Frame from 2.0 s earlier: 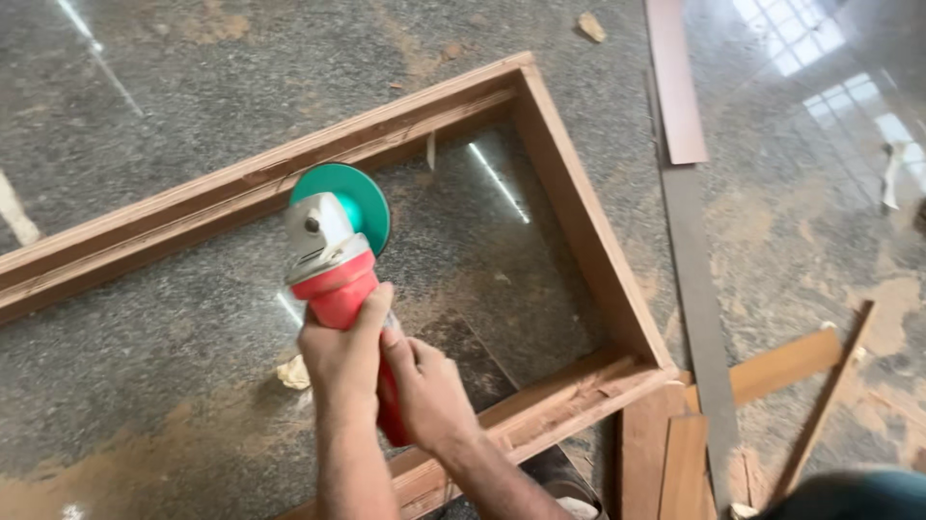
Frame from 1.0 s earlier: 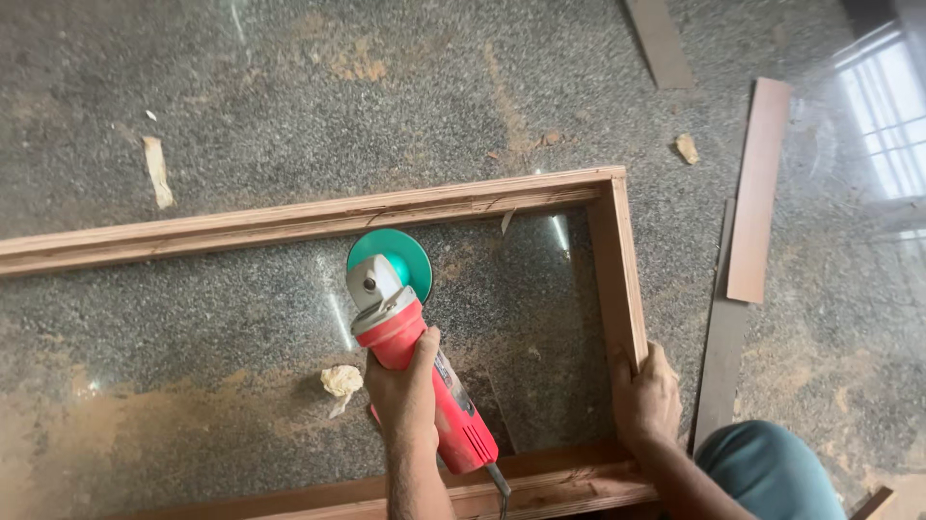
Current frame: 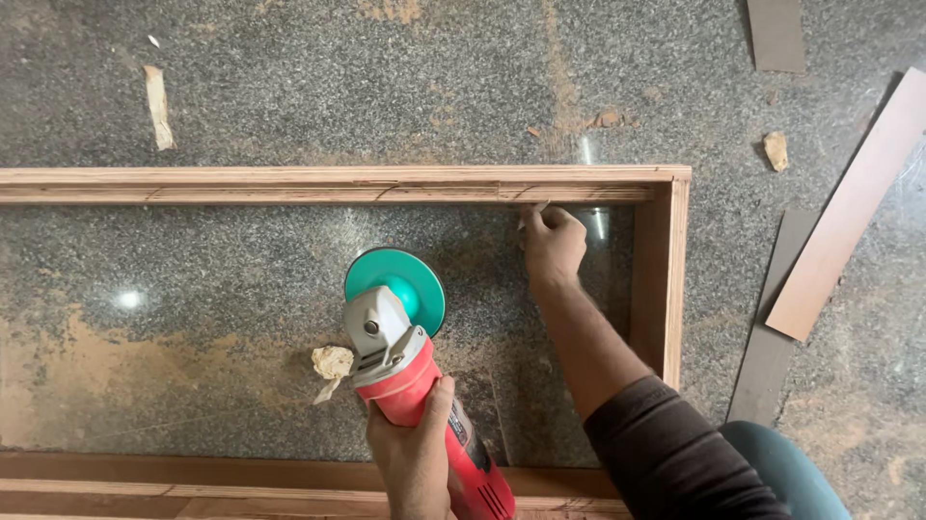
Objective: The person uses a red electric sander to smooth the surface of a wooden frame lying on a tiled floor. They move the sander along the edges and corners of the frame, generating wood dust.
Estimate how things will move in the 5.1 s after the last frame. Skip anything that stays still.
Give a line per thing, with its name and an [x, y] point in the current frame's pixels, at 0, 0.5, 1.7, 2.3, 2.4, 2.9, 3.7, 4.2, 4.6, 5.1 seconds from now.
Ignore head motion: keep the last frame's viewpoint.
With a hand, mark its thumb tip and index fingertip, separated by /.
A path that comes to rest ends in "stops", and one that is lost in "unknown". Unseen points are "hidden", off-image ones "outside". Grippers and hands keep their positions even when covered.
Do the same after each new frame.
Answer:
red electric sander with green disc: [408, 380] [430, 374] [599, 300] [567, 302] [574, 300] [545, 298] [586, 300] [507, 301] [607, 296] [485, 297]
small strip of masking tape: [522, 225] [555, 390] [454, 416] stops
left hand: [445, 383]/[411, 362] [469, 369]/[442, 349] [640, 319]/[587, 294] [616, 311]/[563, 291] [621, 311]/[568, 293] [596, 301]/[540, 293] [634, 300]/[575, 290] [553, 294]/[502, 293] [647, 305]/[584, 286] [527, 291]/[478, 289]
right hand: [526, 212]/[531, 223] [569, 413]/[565, 414] [615, 352]/[552, 347] [602, 346]/[536, 354] [605, 344]/[538, 356] [584, 335]/[532, 346] [623, 347]/[568, 353] [552, 328]/[501, 352] [642, 347]/[576, 350] [529, 327]/[483, 347]

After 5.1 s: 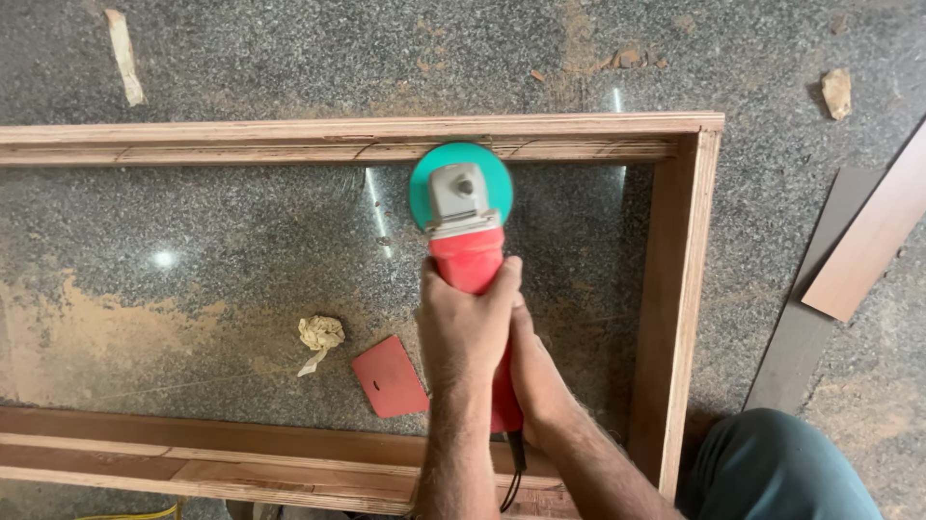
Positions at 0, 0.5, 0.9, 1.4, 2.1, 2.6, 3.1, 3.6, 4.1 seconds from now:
red electric sander with green disc: [470, 267] [574, 270] [606, 272] [611, 270] [611, 273] [429, 266] [439, 269] [273, 263] [309, 264]
left hand: [513, 262]/[462, 258] [624, 276]/[561, 263] [659, 280]/[593, 263] [666, 280]/[597, 261] [660, 284]/[593, 262] [475, 262]/[432, 251] [463, 276]/[421, 260] [299, 253]/[280, 248] [333, 260]/[310, 260]
right hand: [519, 301]/[472, 319] [615, 320]/[549, 328] [646, 324]/[578, 326] [647, 322]/[581, 332] [647, 322]/[581, 323] [477, 302]/[432, 327] [480, 310]/[435, 319] [322, 282]/[302, 320] [360, 290]/[339, 302]

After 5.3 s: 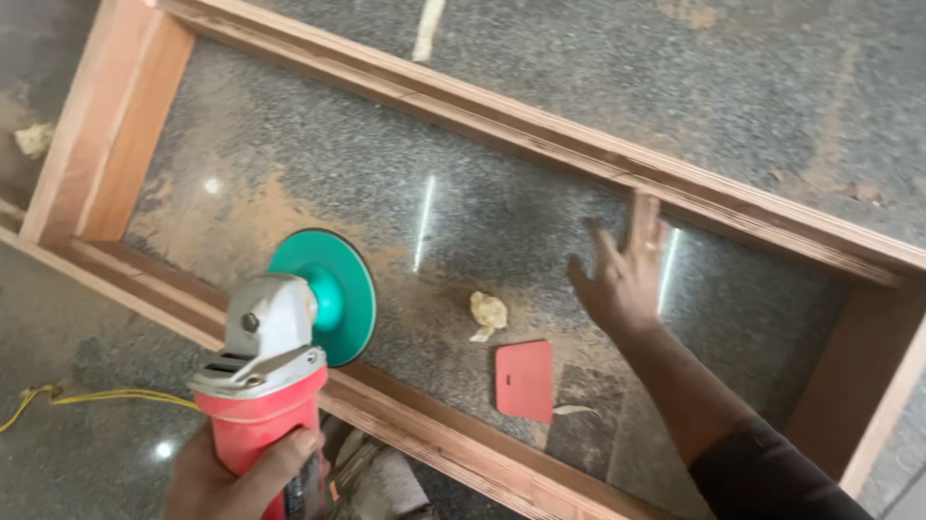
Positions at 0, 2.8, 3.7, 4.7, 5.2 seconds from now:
red electric sander with green disc: [275, 393] hidden [145, 278] [187, 233] [172, 230]
right hand: [573, 263]/[589, 225] [419, 46]/[512, 96] [174, 103]/[164, 80] [241, 215]/[264, 250] [179, 210]/[231, 241]

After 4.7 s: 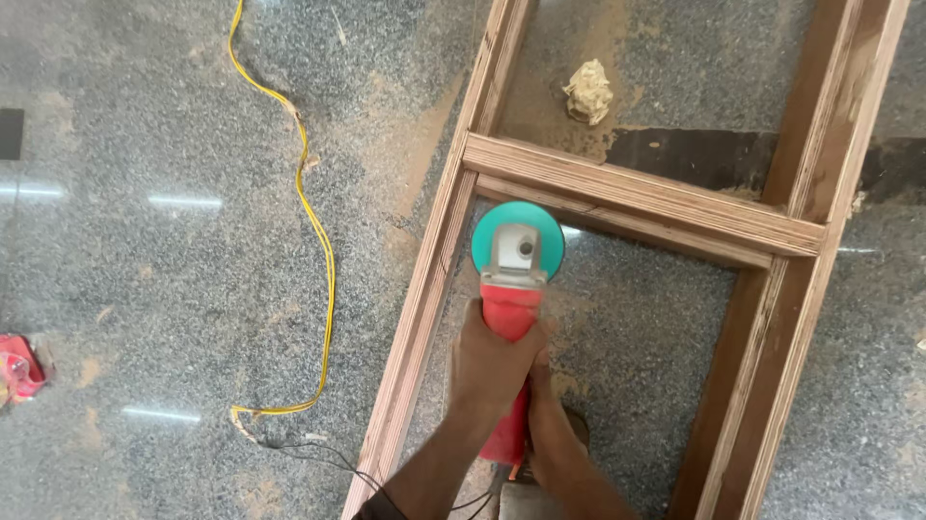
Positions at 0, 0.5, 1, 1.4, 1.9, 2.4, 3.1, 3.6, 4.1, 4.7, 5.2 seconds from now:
red electric sander with green disc: [511, 315] [514, 310] [502, 285] [501, 285] [502, 287] [499, 289] [499, 284] [491, 285] [492, 286] [526, 296] [505, 290]
left hand: [546, 325]/[507, 312] [532, 301]/[527, 295] [516, 277]/[515, 277] [518, 274]/[515, 273] [517, 274]/[516, 272] [517, 278]/[516, 275] [519, 274]/[514, 270] [512, 274]/[507, 269] [512, 275]/[507, 270] [549, 293]/[545, 297] [527, 281]/[518, 276]
right hand: [540, 364]/[499, 365] [540, 328]/[506, 341] [526, 306]/[510, 312] [525, 305]/[504, 314] [525, 306]/[497, 323] [524, 307]/[495, 323] [524, 304]/[493, 325] [513, 305]/[482, 318] [511, 306]/[476, 330] [546, 326]/[511, 340] [524, 314]/[492, 326]

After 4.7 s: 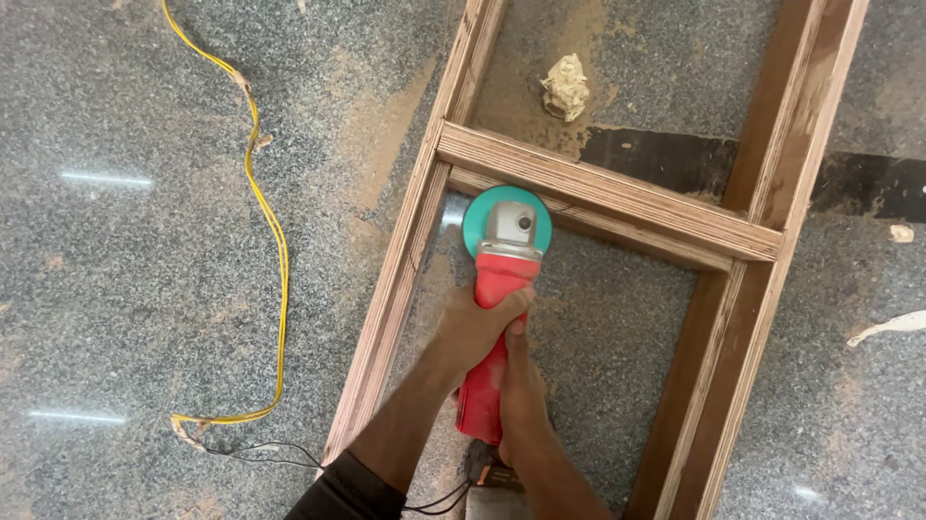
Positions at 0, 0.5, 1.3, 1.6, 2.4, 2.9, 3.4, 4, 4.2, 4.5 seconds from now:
red electric sander with green disc: [501, 296] [479, 289] [467, 284] [486, 290] [498, 295] [540, 310] [573, 322] [518, 302] [545, 310] [592, 326]
left hand: [526, 294]/[519, 297] [504, 281]/[492, 275] [490, 272]/[484, 270] [513, 283]/[505, 285] [524, 290]/[514, 292] [573, 307]/[561, 307] [609, 321]/[595, 320] [546, 294]/[532, 295] [573, 306]/[557, 307] [628, 326]/[611, 322]
right hand: [520, 327]/[482, 340] [500, 315]/[463, 326] [490, 307]/[452, 328] [508, 316]/[468, 330] [519, 325]/[471, 343] [562, 341]/[508, 355] [595, 352]/[536, 361] [543, 330]/[491, 356] [568, 339]/[513, 358] [615, 355]/[549, 368]

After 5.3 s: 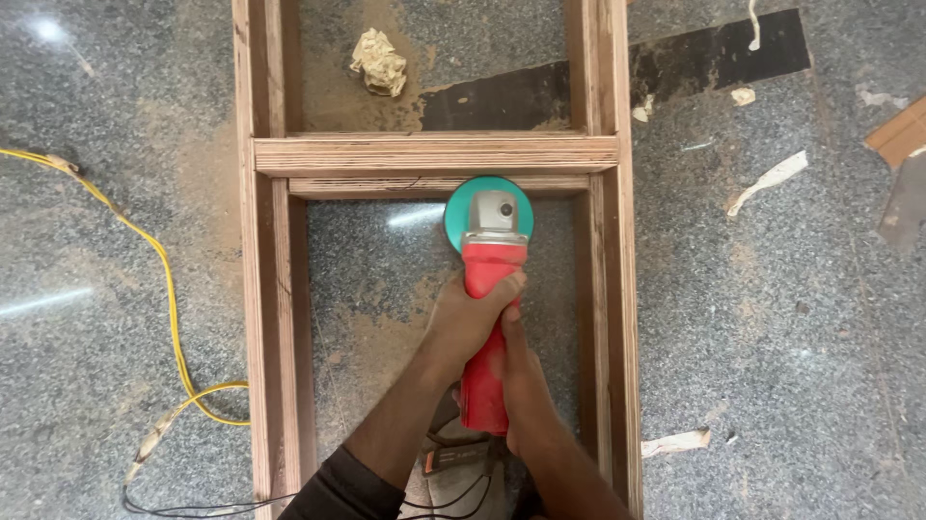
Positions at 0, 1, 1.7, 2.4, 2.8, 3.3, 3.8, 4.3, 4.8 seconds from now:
red electric sander with green disc: [491, 287] [541, 285] [557, 286] [430, 287] [535, 285] [537, 286] [431, 288] [348, 287] [452, 288]
left hand: [517, 278]/[512, 280] [568, 280]/[558, 277] [589, 279]/[573, 266] [449, 269]/[449, 275] [566, 275]/[554, 268] [569, 278]/[559, 277] [450, 274]/[448, 271] [363, 267]/[370, 273] [474, 278]/[471, 274]
right hand: [515, 313]/[468, 336] [566, 310]/[503, 331] [585, 308]/[523, 321] [462, 304]/[427, 349] [566, 306]/[506, 326] [566, 309]/[510, 328] [459, 305]/[423, 325] [373, 301]/[355, 331] [480, 311]/[440, 336]

